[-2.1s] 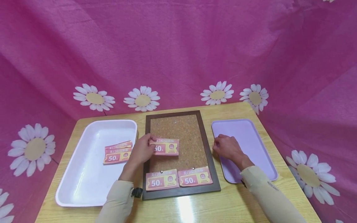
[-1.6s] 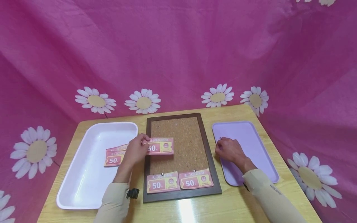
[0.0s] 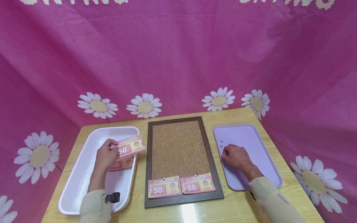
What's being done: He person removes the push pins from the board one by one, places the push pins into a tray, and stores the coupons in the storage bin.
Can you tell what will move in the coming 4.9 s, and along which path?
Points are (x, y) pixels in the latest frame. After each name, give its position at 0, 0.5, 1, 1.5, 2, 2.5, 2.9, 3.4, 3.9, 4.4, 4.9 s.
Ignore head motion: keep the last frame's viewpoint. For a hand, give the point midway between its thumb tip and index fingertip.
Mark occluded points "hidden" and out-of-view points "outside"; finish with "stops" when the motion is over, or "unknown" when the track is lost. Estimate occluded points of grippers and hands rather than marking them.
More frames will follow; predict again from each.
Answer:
pink and yellow 50 coupon: (129, 147) (124, 149) (122, 151) (120, 153) (120, 156) stops
left hand: (122, 144) (117, 147) (114, 150) (113, 154) (113, 158) (114, 160) (113, 159) (115, 154) (119, 154) (128, 158) (137, 160)
right hand: (225, 153) (225, 154) (226, 154) (226, 154) (226, 154) (226, 153) (226, 154) (227, 155) (224, 156) (221, 160) (218, 161)

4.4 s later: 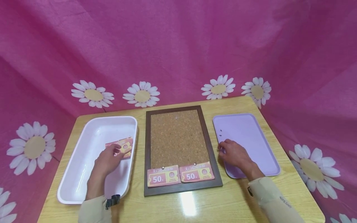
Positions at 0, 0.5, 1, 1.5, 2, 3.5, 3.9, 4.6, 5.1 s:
left hand: (126, 149) (136, 151) (144, 153) (153, 156) (162, 159) (185, 169) (188, 171) stops
right hand: (220, 150) (217, 151) (213, 154) (209, 158) (204, 160) (199, 163) stops

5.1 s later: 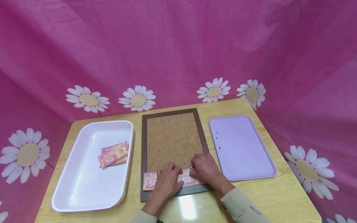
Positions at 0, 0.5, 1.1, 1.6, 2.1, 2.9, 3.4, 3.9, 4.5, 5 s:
pink and yellow 50 coupon: (190, 177) (190, 177) (190, 177) (191, 177) (191, 177) (180, 171) (156, 167) (133, 165) (119, 163) (110, 159)
left hand: (185, 175) (185, 174) (185, 173) (184, 173) (183, 174) (171, 167) (148, 163) (125, 163) (111, 163) (103, 160)
right hand: (195, 166) (195, 167) (195, 165) (195, 165) (199, 163) (212, 159) (218, 158) (222, 158) stops

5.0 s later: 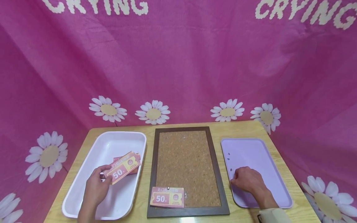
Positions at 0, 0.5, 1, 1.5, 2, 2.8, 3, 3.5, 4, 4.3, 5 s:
pink and yellow 50 coupon: (123, 168) (122, 163) (120, 160) (122, 158) (124, 162) stops
left hand: (115, 168) (114, 163) (113, 159) (116, 158) (119, 160) (122, 164) (121, 164) (122, 160) (130, 161) (133, 164) (143, 175)
right hand: (236, 178) (237, 178) (236, 179) (237, 178) (237, 178) (237, 175) (236, 175) (233, 174) (225, 173) (222, 174) (210, 179)

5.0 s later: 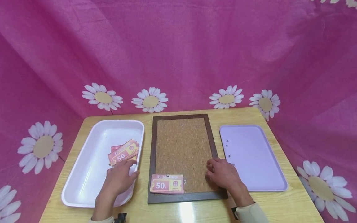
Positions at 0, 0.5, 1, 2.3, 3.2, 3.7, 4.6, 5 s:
left hand: (142, 165) (150, 168) (159, 171) (162, 178) stops
right hand: (209, 167) (199, 169) (190, 172) (173, 174) stops

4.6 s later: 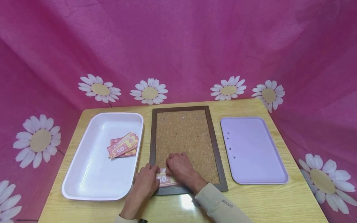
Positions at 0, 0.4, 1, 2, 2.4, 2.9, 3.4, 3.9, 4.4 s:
pink and yellow 50 coupon: (166, 178) (166, 178) (166, 178) (168, 177) (167, 173) (164, 170) (157, 164) (145, 161) (136, 159)
left hand: (162, 173) (162, 173) (161, 173) (163, 172) (161, 169) (158, 166) (150, 161) (139, 158) (131, 154)
right hand: (171, 166) (172, 166) (172, 165) (179, 160) (184, 160) (188, 159) (193, 160) (198, 161) (203, 159)

